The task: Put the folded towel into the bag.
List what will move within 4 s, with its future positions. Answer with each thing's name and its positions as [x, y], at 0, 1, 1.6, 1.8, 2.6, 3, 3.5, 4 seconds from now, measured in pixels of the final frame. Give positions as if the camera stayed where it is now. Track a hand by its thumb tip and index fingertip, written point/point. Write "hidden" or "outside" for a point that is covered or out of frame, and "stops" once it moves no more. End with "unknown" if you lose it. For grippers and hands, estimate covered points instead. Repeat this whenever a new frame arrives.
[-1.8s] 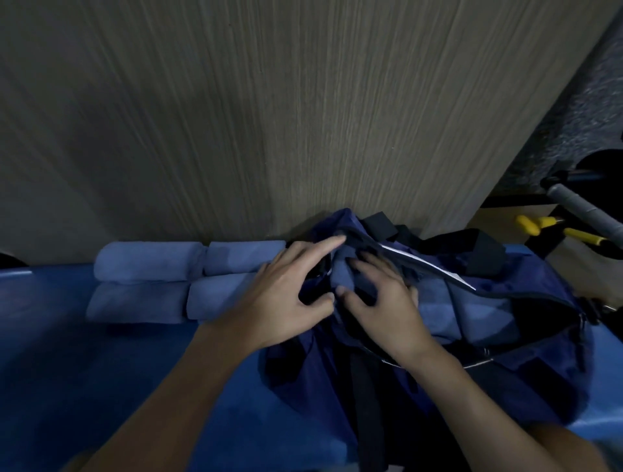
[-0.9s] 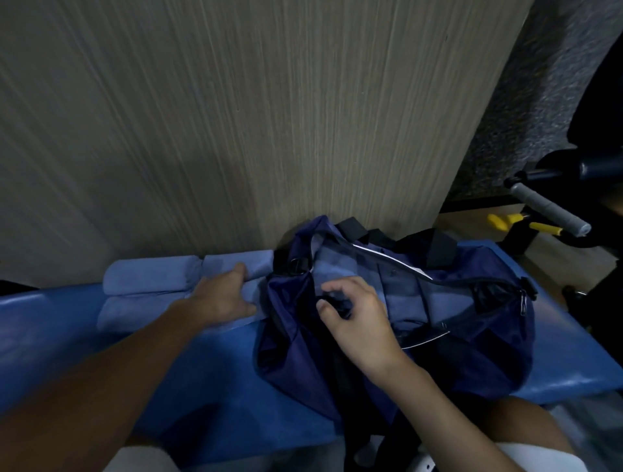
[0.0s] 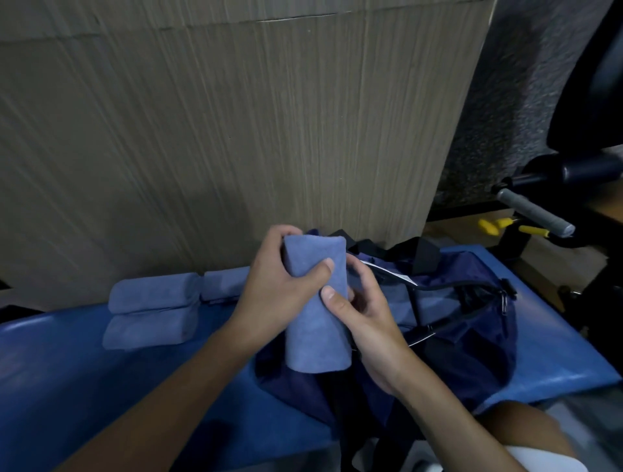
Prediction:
navy duffel bag: [399, 336] [388, 339] [388, 328] [389, 327] [390, 329] [392, 330] [387, 321] [387, 321]
rolled blue towel: [317, 304] [406, 342] [379, 303] [373, 290] [363, 285] stops
left hand: [327, 260]/[309, 241] [353, 272]/[365, 234] [374, 253]/[372, 212] [370, 250]/[373, 211] [360, 261]/[364, 219] [316, 279]/[322, 245] [171, 292]/[172, 268] [170, 302]/[157, 287]
right hand: [323, 292]/[335, 253] [397, 312]/[397, 286] [369, 282]/[378, 260] [366, 274]/[377, 252] [352, 284]/[376, 263] [326, 293]/[329, 290] [221, 309]/[217, 317] [200, 310]/[192, 311]

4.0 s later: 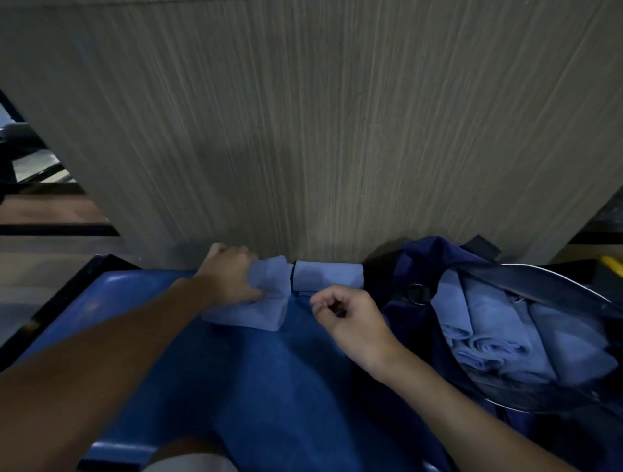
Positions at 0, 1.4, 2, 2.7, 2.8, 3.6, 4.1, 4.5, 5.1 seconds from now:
navy duffel bag: [506, 365] [493, 386] [519, 373] [524, 373] [523, 373] [531, 386] [528, 373] stops
rolled blue towel: [253, 277] outside [564, 338] [522, 329] [521, 328] [545, 334] [547, 319] stops
rolled blue towel: [246, 312] [246, 312] [246, 312] [246, 312] [246, 312] [246, 312] [245, 307] [248, 314] [323, 315]
left hand: [267, 287]/[256, 269] [569, 319]/[552, 276] [574, 282]/[566, 228] [562, 278]/[549, 235] [557, 279]/[545, 236] [504, 288]/[512, 268] [274, 295]/[286, 281] [259, 317]/[255, 290] [337, 292]/[314, 277]
right hand: [314, 307]/[308, 307] outside [560, 322]/[566, 289] [519, 311]/[534, 286] [520, 314]/[535, 289] [530, 318]/[545, 309] [355, 325]/[359, 324] [311, 322]/[311, 325] [341, 319]/[362, 278]

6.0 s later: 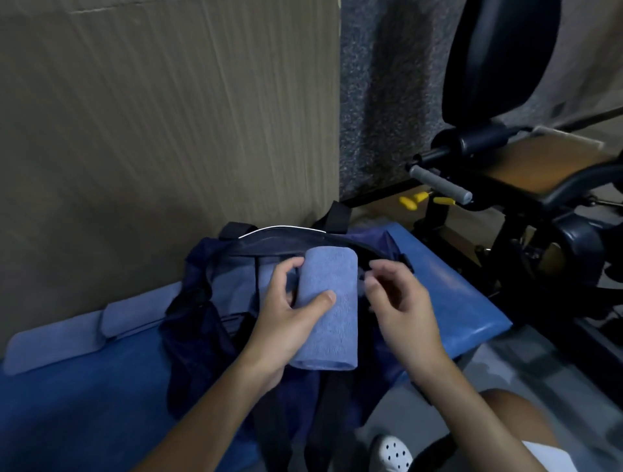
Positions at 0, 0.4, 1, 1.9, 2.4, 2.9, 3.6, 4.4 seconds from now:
navy duffel bag: [282, 336] [289, 331] [288, 324] [288, 329] [286, 325] [286, 331] [308, 327] [308, 327]
rolled blue towel: [327, 308] [346, 292] [356, 279] [355, 284] [351, 278] [350, 279] [362, 281] [362, 281]
left hand: [334, 291]/[314, 259] [351, 273]/[333, 251] [356, 257]/[344, 242] [375, 304]/[367, 266] [363, 293]/[348, 253] [355, 290]/[345, 247] [212, 276]/[226, 275] [160, 306]/[153, 293]
right hand: [365, 277]/[366, 264] [383, 273]/[375, 249] [384, 262]/[382, 240] [395, 285]/[380, 239] [385, 277]/[371, 225] [389, 278]/[381, 233] [264, 284]/[246, 270] [165, 312]/[158, 284]

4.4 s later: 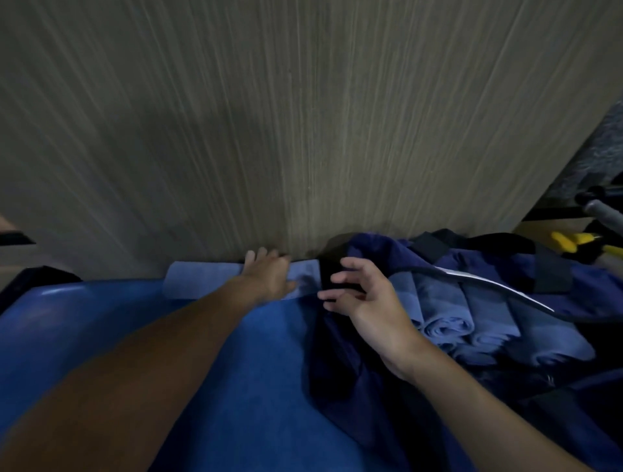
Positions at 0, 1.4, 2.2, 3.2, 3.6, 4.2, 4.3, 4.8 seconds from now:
navy duffel bag: [472, 355] [444, 365] [440, 346] [441, 349] [473, 337] stops
rolled blue towel: [285, 278] [494, 329] [443, 284] [433, 287] [433, 293] stops
rolled blue towel: [202, 279] [202, 279] [202, 279] [202, 279] [202, 279] [211, 288] [210, 293] [266, 303]
left hand: [296, 278]/[288, 262] [422, 294]/[423, 294] [442, 254]/[453, 212] [393, 267]/[414, 257] [245, 270]/[258, 251] [221, 297]/[214, 270] [224, 303]/[211, 278] [268, 261]/[247, 255]
right hand: [337, 296]/[336, 264] [519, 316]/[517, 265] [446, 258]/[452, 244] [418, 288]/[426, 271] [281, 295]/[283, 281] [257, 298]/[260, 281] [259, 300]/[260, 285] [260, 287]/[294, 241]

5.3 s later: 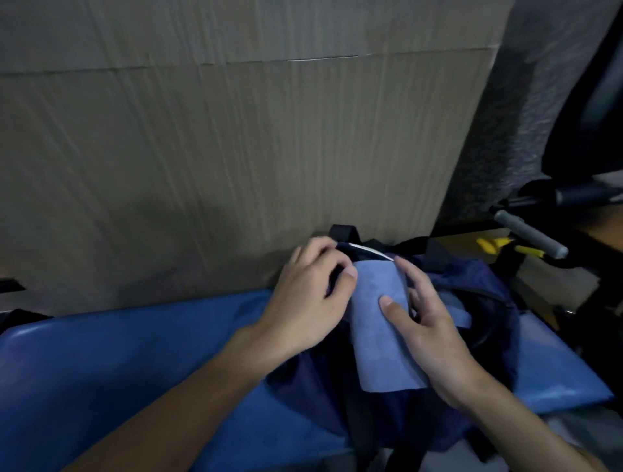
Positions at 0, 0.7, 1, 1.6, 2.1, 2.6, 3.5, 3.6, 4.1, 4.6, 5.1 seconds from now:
navy duffel bag: [399, 350] [357, 347] [359, 345] [365, 350] [363, 336] [361, 326] [316, 334] [318, 335] [305, 340] [281, 352] [270, 352]
rolled blue towel: [386, 326] [428, 306] [405, 286] [306, 295] stops
left hand: [351, 267]/[351, 270] [393, 242]/[401, 220] [394, 231]/[397, 210] [321, 289]/[335, 275] [315, 291]/[318, 282] [268, 256]/[269, 266] [206, 331]/[202, 331] [193, 310]/[190, 316] [206, 291]/[208, 298] [411, 284]/[412, 274] [417, 272]/[410, 285]
right hand: [382, 296]/[392, 257] [413, 292]/[423, 266] [392, 272]/[401, 251] [427, 303]/[419, 285] [494, 315]/[479, 301] [504, 279]/[497, 279] [394, 283]/[395, 282] [402, 275]/[403, 278] [408, 284]/[412, 271] [427, 290]/[421, 278] [431, 278]/[428, 259]

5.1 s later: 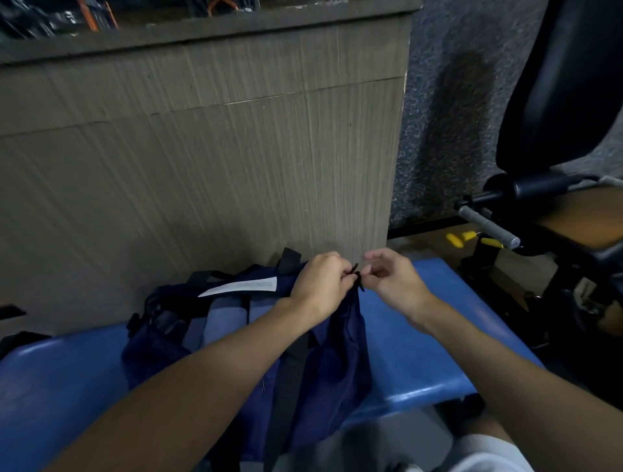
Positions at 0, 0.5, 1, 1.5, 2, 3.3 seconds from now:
navy duffel bag: [258, 355] [257, 358] [247, 363] [245, 361] [246, 360] [221, 331]
left hand: [351, 274]/[342, 286] [324, 277]/[317, 291] [275, 277]/[265, 296] [216, 291]/[212, 306] [140, 296]/[135, 315] [100, 257]/[109, 258]
right hand: [362, 279]/[360, 262] [354, 285]/[358, 288] [282, 293]/[280, 275] [282, 288]/[284, 277] [273, 286]/[273, 288] [298, 227]/[301, 229]

